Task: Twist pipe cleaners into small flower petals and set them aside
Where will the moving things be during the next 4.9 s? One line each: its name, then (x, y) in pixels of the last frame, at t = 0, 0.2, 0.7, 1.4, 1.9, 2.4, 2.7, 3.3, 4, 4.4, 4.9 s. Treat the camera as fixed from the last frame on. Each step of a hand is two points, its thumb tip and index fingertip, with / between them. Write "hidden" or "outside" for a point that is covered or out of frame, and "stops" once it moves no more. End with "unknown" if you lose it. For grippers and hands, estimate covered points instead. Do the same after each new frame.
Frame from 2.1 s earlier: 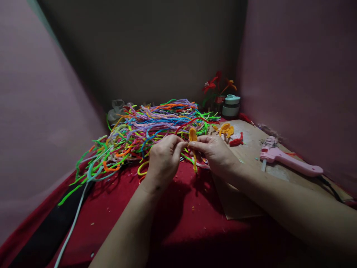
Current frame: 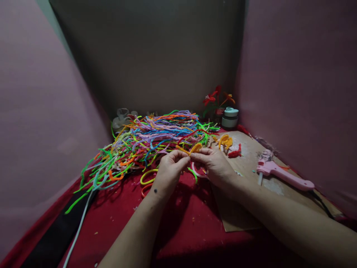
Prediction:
orange pipe cleaner petal: (195, 149) (194, 149) (196, 148) (196, 152) (193, 154) (195, 155) (199, 152) (194, 153) (201, 146) (200, 144) (204, 145)
left hand: (193, 158)/(191, 159) (192, 156)/(191, 153) (194, 158)/(192, 155) (189, 159)/(192, 159) (189, 160)/(189, 166) (189, 161)/(188, 165) (191, 161)/(191, 165) (188, 161)/(195, 173) (190, 160)/(190, 165) (191, 161)/(190, 165) (190, 168)/(190, 170)
right hand: (191, 155)/(193, 160) (190, 155)/(193, 160) (191, 156)/(192, 157) (191, 159)/(194, 162) (190, 159)/(189, 160) (193, 158)/(193, 162) (193, 158)/(200, 161) (191, 159)/(191, 162) (194, 152)/(195, 156) (193, 152)/(193, 154) (195, 148)/(197, 152)

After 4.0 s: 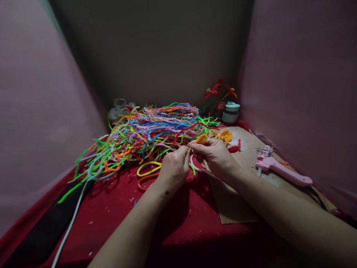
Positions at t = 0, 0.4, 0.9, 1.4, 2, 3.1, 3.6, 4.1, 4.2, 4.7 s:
orange pipe cleaner petal: (201, 139) (199, 137) (204, 138) (183, 147) (182, 147) (180, 148) (178, 141) (178, 140) (178, 140) (183, 138)
left hand: (189, 152)/(189, 158) (189, 154)/(188, 158) (188, 161)/(188, 163) (188, 144)/(187, 152) (191, 152)/(189, 156) (179, 142)/(179, 145) (187, 147)/(183, 152) (188, 146)/(184, 151) (188, 146)/(183, 151) (190, 149)/(186, 153)
right hand: (193, 145)/(194, 149) (192, 144)/(192, 146) (195, 141)/(196, 145) (184, 158)/(189, 167) (185, 160)/(192, 167) (184, 160)/(186, 166) (184, 158)/(188, 164) (184, 158)/(188, 165) (184, 159)/(187, 164) (185, 155)/(190, 159)

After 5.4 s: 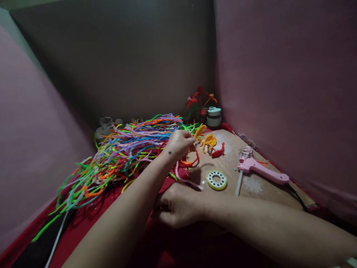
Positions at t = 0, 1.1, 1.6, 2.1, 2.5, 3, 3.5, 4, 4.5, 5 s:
orange pipe cleaner petal: (200, 132) (208, 141) stops
red pipe cleaner: (166, 142) (166, 142) (166, 142) (166, 142) (164, 145) (160, 126) (125, 122) hidden hidden hidden
left hand: (195, 142)/(195, 146) (131, 148)/(132, 146) (135, 156)/(137, 154) (132, 156)/(135, 153) (140, 157)/(141, 157) (133, 158)/(135, 159) (135, 159)/(136, 157) (132, 154)/(135, 154) (119, 154)/(122, 155) unknown
right hand: (158, 215)/(162, 219) (159, 214)/(167, 215) (158, 213)/(165, 216) (156, 204)/(161, 208) (170, 147)/(167, 148) (163, 126)/(163, 127) (138, 122)/(134, 111) (144, 152)/(146, 156) (153, 153)/(161, 158) (154, 161)/(162, 167)

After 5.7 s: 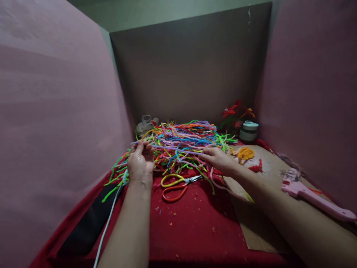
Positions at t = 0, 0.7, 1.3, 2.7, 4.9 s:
lavender pipe cleaner: (173, 150) (177, 152) (186, 148) (186, 151) (183, 154)
left hand: (142, 142)/(142, 143) (148, 144)/(145, 147) (157, 146)/(147, 135) (181, 157)/(181, 150) unknown
right hand: (200, 156)/(206, 163) (206, 154)/(211, 160) (212, 142)/(212, 145) (200, 127)/(196, 122) (201, 157)/(197, 153)

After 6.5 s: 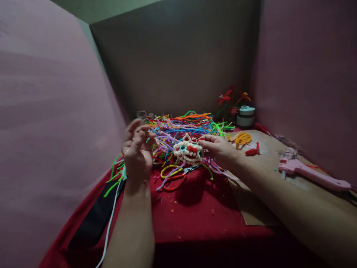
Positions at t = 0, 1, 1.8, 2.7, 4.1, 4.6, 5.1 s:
white and red lion head ornament: (188, 151) (192, 145) (194, 142) (193, 143) hidden hidden hidden
left hand: (145, 132)/(142, 124) (180, 147)/(181, 136) (186, 150)/(186, 135) (184, 144)/(183, 144) unknown
right hand: (199, 142)/(199, 144) (205, 148)/(199, 132) (204, 133)/(200, 133) (201, 144)/(203, 147) (202, 150)/(199, 151) (196, 154)/(194, 156) (198, 153)/(197, 154)

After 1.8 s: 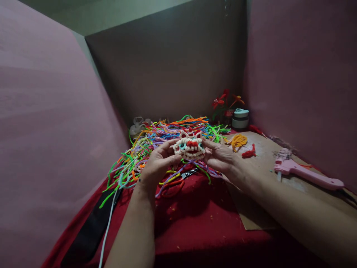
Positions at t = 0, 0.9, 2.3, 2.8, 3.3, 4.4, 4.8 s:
lavender pipe cleaner: (176, 176) (176, 176) (176, 176) (174, 176) (176, 177) (188, 147) (184, 147)
left hand: (182, 156)/(182, 141) (180, 149)/(179, 149) unknown
right hand: (199, 137)/(195, 138) (197, 148)/(199, 151) (198, 154)/(196, 156) (193, 158)/(191, 160) (195, 157)/(194, 159) (200, 143)/(205, 144) (201, 149)/(196, 142)

